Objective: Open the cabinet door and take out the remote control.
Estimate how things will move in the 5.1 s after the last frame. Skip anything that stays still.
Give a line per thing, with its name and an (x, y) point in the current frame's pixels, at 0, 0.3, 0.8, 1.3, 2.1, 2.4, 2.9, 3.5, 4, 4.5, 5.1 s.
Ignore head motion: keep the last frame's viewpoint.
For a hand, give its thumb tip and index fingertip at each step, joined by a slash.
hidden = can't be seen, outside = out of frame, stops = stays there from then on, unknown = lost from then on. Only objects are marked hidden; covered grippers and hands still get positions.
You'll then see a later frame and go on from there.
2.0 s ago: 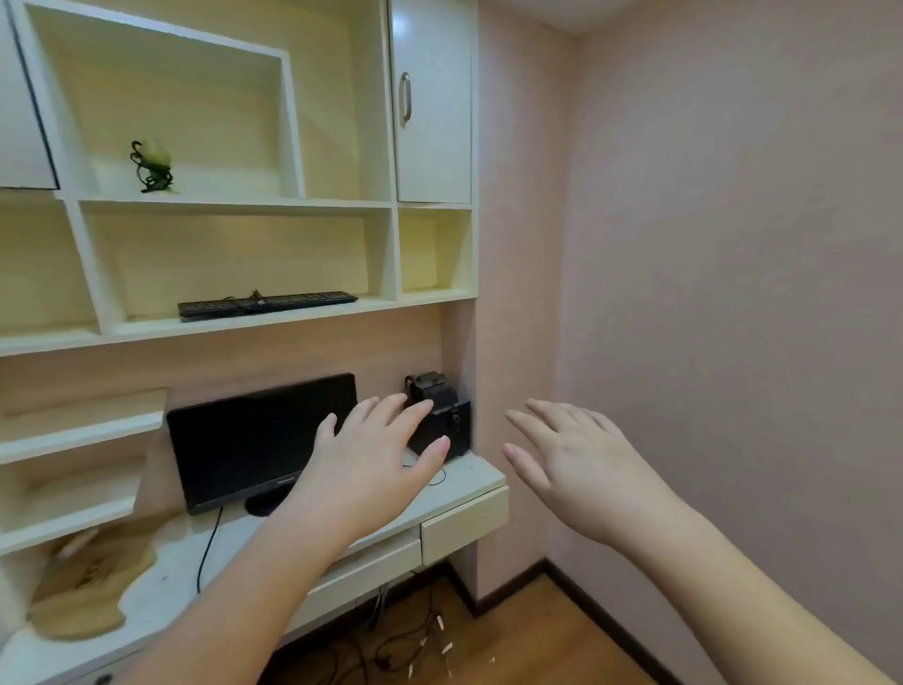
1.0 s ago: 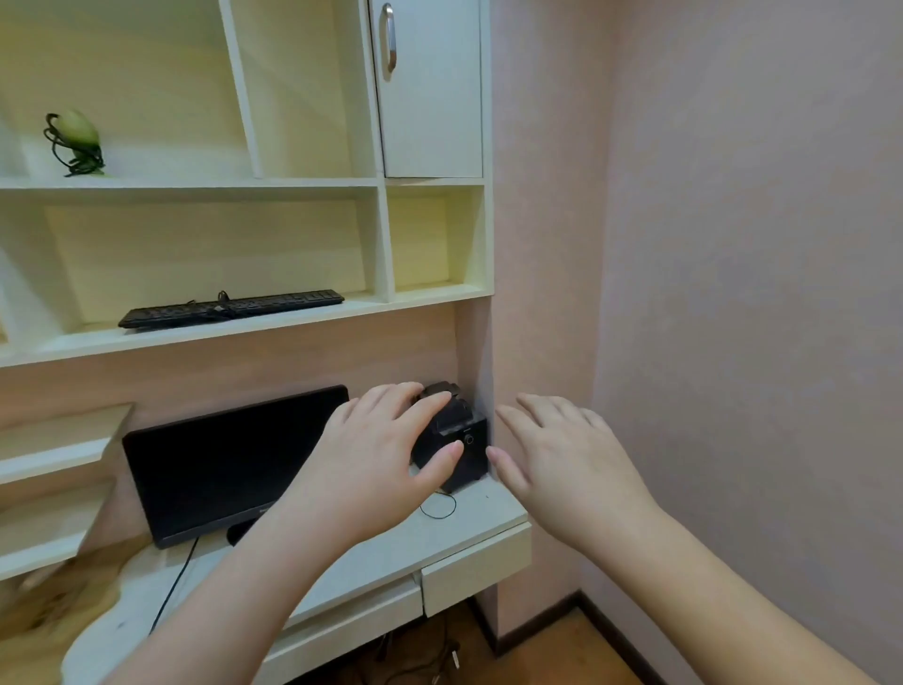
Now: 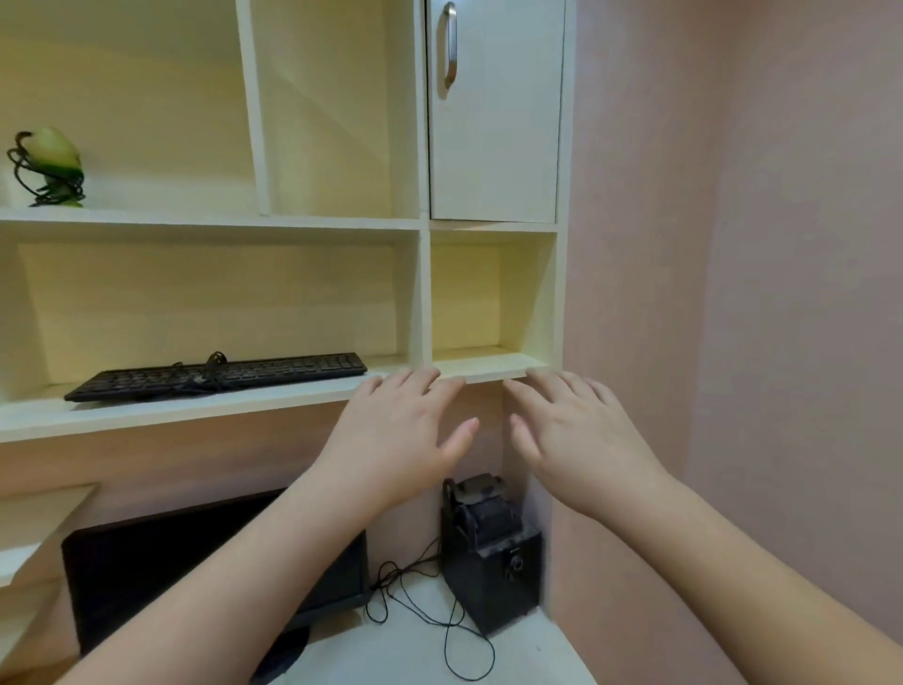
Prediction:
white cabinet door with metal handle: (495, 99) (495, 99) (495, 99) (495, 99) (500, 79) (505, 70) (509, 63) (534, 27) (616, 42) (642, 65) (633, 100)
left hand: (476, 418)/(465, 371) (520, 345)/(499, 314) (460, 290)/(441, 271) (417, 212)/(410, 183) (447, 193)/(424, 149) (468, 179)/(438, 145) (467, 177)/(456, 192) (531, 175)/(525, 163) (623, 182)/(623, 152) (616, 223)/(613, 200) (525, 242)/(518, 219)
right hand: (515, 414)/(507, 380) (550, 338)/(536, 316) (481, 285)/(477, 261) (446, 186)/(444, 158) (454, 82)/(447, 78) (459, 68)/(455, 67) (441, 133)/(488, 70) (502, 112)/(535, 47) (620, 148)/(635, 96) (662, 158)/(699, 105) (586, 180)/(589, 130)

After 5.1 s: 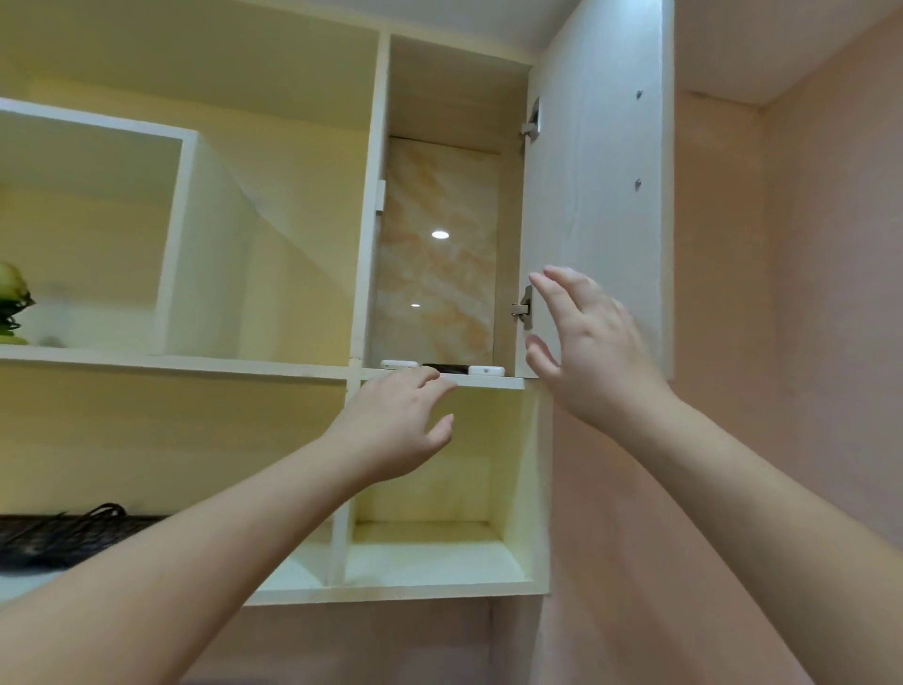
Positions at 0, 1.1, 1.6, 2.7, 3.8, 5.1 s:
white and red remote control: (399, 364) (399, 364) (399, 364) (403, 357) (388, 341) (438, 533)
left hand: (455, 410)/(457, 375) (397, 399)/(389, 352) (385, 386)/(380, 362) (409, 352)/(383, 352) (374, 377)/(366, 331) (390, 553)/(400, 502)
right hand: (530, 333)/(534, 270) (408, 377)/(406, 332) (404, 391)/(402, 338) (462, 364)/(431, 342) (451, 340)/(426, 325) (476, 567)/(474, 521)

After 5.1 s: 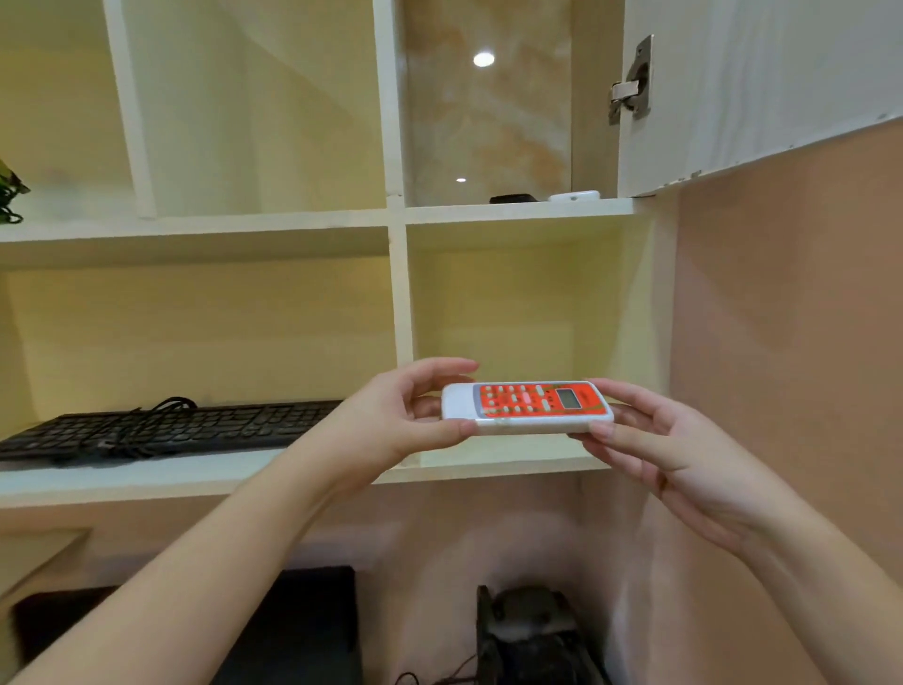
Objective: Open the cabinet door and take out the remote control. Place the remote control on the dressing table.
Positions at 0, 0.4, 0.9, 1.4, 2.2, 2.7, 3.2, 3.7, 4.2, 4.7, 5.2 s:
white and red remote control: (526, 405) (507, 511) outside hidden hidden hidden hidden hidden hidden hidden hidden
left hand: (472, 431)/(476, 372) (442, 558)/(454, 477) outside/(658, 646) unknown
right hand: (596, 443)/(576, 388) (556, 585)/(568, 493) outside unknown

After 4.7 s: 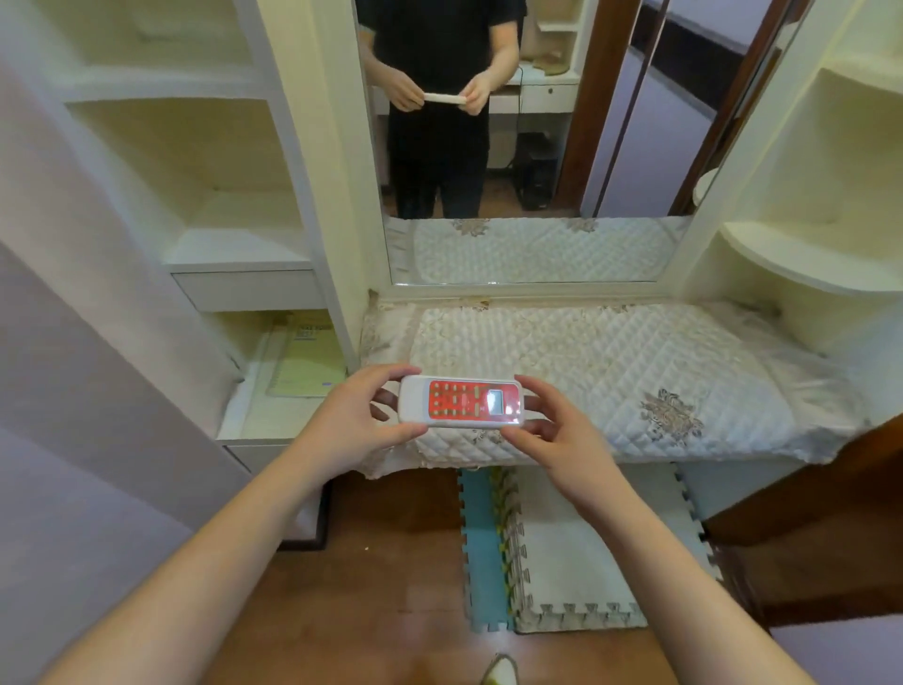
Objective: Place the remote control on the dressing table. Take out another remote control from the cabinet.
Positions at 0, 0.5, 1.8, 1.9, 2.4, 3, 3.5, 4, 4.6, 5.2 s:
white and red remote control: (461, 401) (460, 375) (455, 333) stops
left hand: (423, 427)/(421, 371) (433, 394)/(426, 352) (425, 326)/(428, 323) (426, 326)/(427, 321) (431, 326)/(437, 324) (432, 325)/(423, 325) (431, 314)/(426, 315) (435, 334)/(422, 329) (416, 353)/(401, 334) (294, 468)/(261, 445)
right hand: (503, 427)/(513, 376) (493, 387)/(497, 352) (475, 333)/(482, 318) (481, 329)/(485, 319) (489, 320)/(480, 318) (494, 326)/(488, 321) (491, 318)/(487, 314) (470, 330)/(470, 324) (436, 349)/(433, 337) (313, 446)/(306, 427)

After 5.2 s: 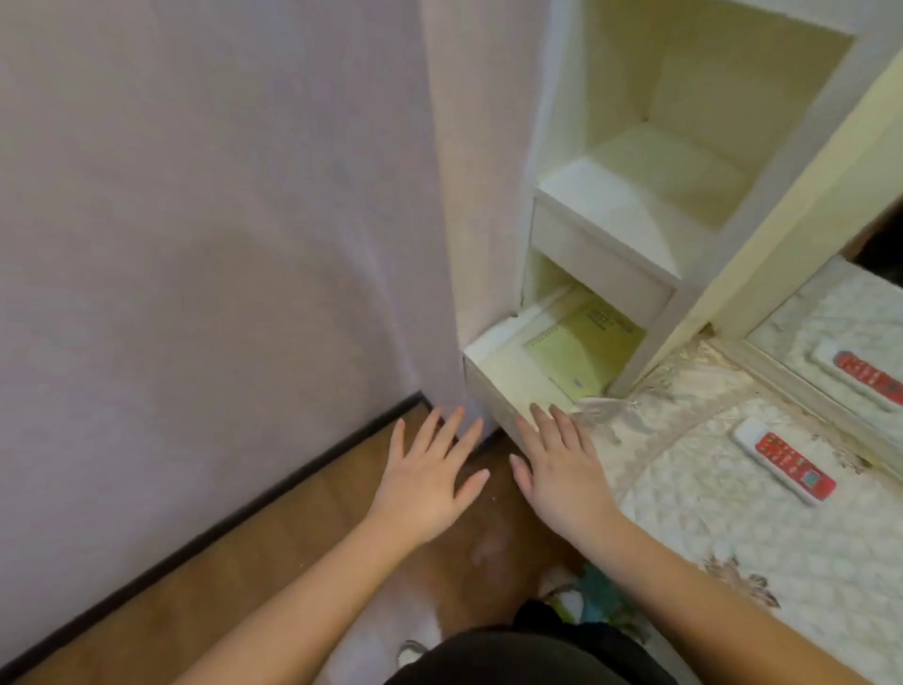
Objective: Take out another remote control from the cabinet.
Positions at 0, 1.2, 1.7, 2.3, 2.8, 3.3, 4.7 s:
left hand: (484, 469)/(479, 417) outside outside unknown
right hand: (515, 458)/(525, 428) outside outside unknown

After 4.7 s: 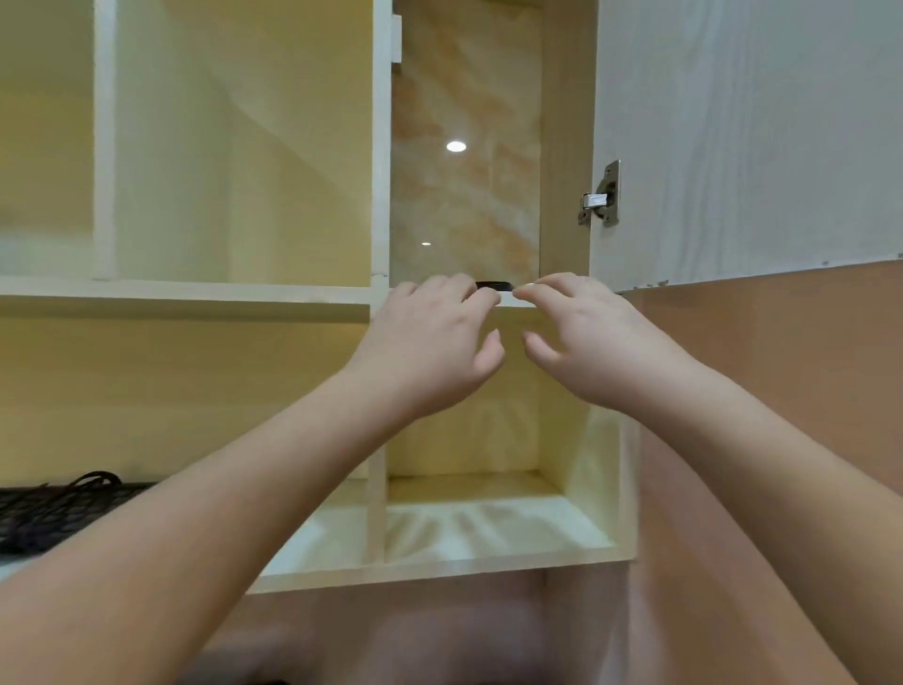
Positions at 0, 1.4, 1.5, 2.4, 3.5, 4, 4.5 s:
black remote control: (494, 285) (489, 277) (481, 271) (443, 258) (439, 358) (599, 658) hidden
left hand: (501, 329)/(489, 301) (474, 272)/(452, 261) (466, 269)/(445, 260) (423, 268)/(414, 200) (357, 404)/(384, 345) outside/(528, 612) unknown
right hand: (521, 327)/(513, 282) (523, 283)/(509, 250) (534, 258)/(508, 244) (533, 260)/(490, 274) (579, 343)/(554, 328) (814, 667)/(773, 633) unknown

